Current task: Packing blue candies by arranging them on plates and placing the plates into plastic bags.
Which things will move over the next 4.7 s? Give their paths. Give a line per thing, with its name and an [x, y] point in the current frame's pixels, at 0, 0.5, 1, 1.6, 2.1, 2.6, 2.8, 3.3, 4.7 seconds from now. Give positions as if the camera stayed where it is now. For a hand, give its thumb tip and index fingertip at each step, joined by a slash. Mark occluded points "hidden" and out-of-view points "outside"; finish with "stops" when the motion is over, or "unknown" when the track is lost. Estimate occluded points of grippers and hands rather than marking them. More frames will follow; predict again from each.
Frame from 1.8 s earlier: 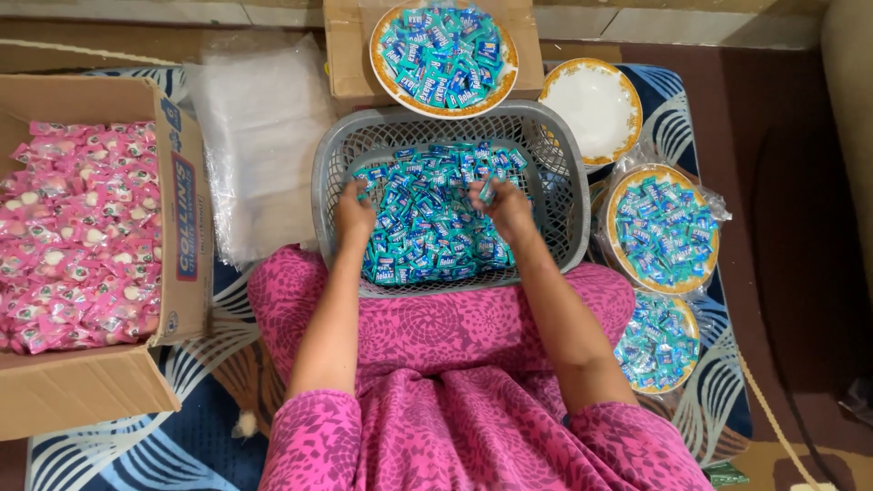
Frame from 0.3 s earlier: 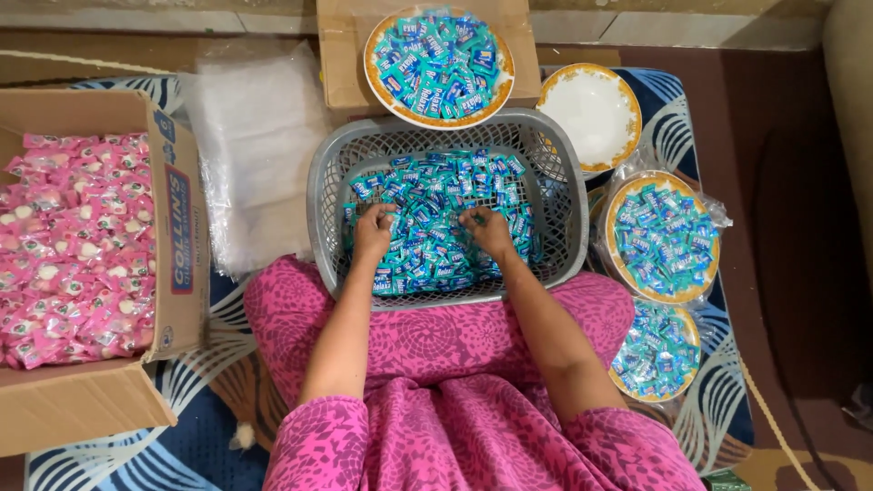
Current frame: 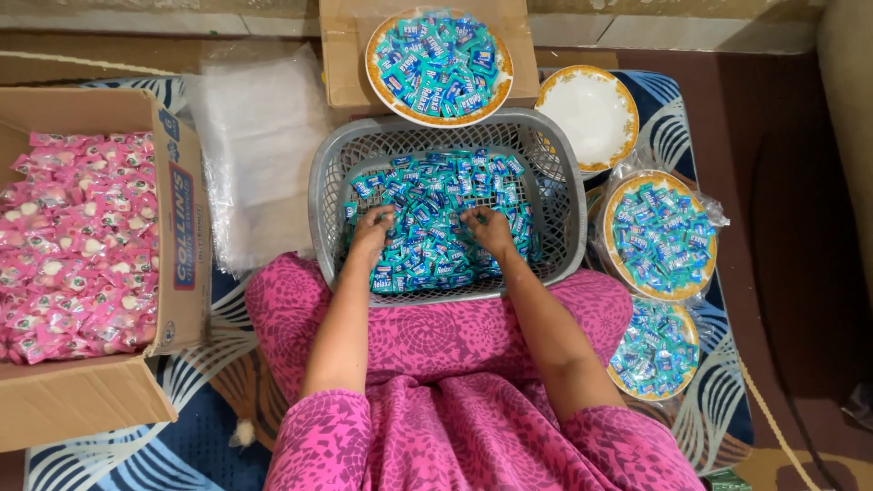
orange-rimmed plate of blue candies: [438, 65] [438, 65] [442, 58] [439, 73] [443, 75] [457, 95] [464, 106] [460, 101] [458, 82]
clear plastic bag: hidden hidden outside outside outside [430, 12] [434, 23] [437, 37] [453, 35]
handful of blue candies: [472, 217] [490, 174] [459, 58] hidden hidden hidden hidden hidden hidden
handful of blue candies: [386, 217] [382, 167] hidden hidden hidden hidden hidden hidden hidden
left hand: [391, 216]/[393, 208] [380, 163]/[369, 138] [367, 79]/[366, 52] [368, 61]/[358, 39] [365, 64]/[355, 50] [392, 105]/[368, 87] [401, 125]/[377, 108] [404, 128]/[400, 113] [423, 112]/[385, 90]
right hand: [463, 213]/[465, 216] [494, 176]/[490, 168] [450, 65]/[450, 46] [488, 67]/[483, 49] [512, 71]/[515, 73] [517, 98]/[530, 94] [516, 120]/[530, 102] [505, 134]/[522, 119] [490, 122]/[523, 122]

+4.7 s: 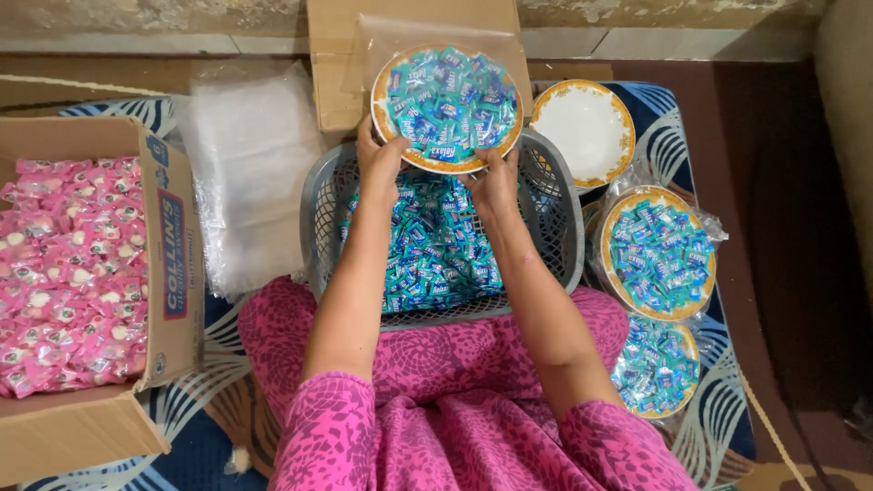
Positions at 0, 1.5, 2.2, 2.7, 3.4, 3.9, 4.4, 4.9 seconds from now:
orange-rimmed plate of blue candies: [446, 106] [441, 99] [431, 92] [448, 92] [415, 83] stops
clear plastic bag: [439, 61] [429, 61] [418, 64] [437, 111] [426, 130] [422, 126] [412, 147] [416, 148]
left hand: [411, 137]/[372, 115] [381, 132]/[367, 122] [383, 137]/[371, 130] [417, 195]/[411, 184] [382, 193]/[383, 189] [356, 130]/[339, 106] [349, 176]/[332, 148] [369, 137]/[358, 127]
right hand: [479, 149]/[513, 145] [459, 135]/[494, 128] [465, 135]/[493, 122] [467, 136]/[492, 130] [529, 123]/[533, 123] [522, 123]/[522, 129] [518, 167]/[523, 166] [467, 128]/[474, 131]

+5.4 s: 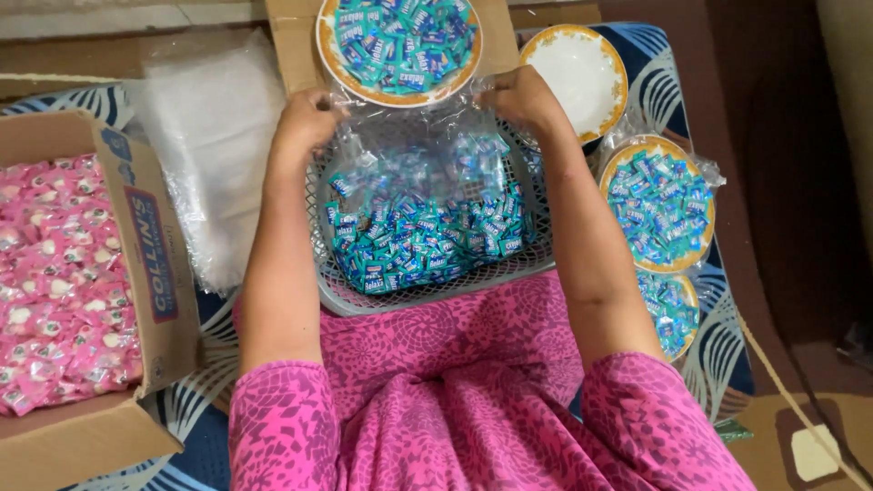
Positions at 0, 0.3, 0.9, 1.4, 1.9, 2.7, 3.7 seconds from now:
orange-rimmed plate of blue candies: [400, 41] [400, 41] [403, 45] [469, 93] [729, 233] [675, 318] [689, 304]
clear plastic bag: [409, 109] [407, 84] [406, 55] [474, 99] [742, 237] [682, 314] [693, 300]
left hand: [343, 112]/[346, 110] [341, 100]/[340, 98] [364, 90]/[340, 105] [425, 144]/[411, 94] [653, 176]/[664, 162] [625, 308]/[614, 289] [605, 120]/[621, 102]
right hand: [479, 98]/[492, 100] [488, 80]/[477, 86] [463, 79]/[465, 78] [536, 146]/[548, 134] [804, 280]/[781, 255] [733, 336]/[711, 324] [721, 157]/[724, 146]

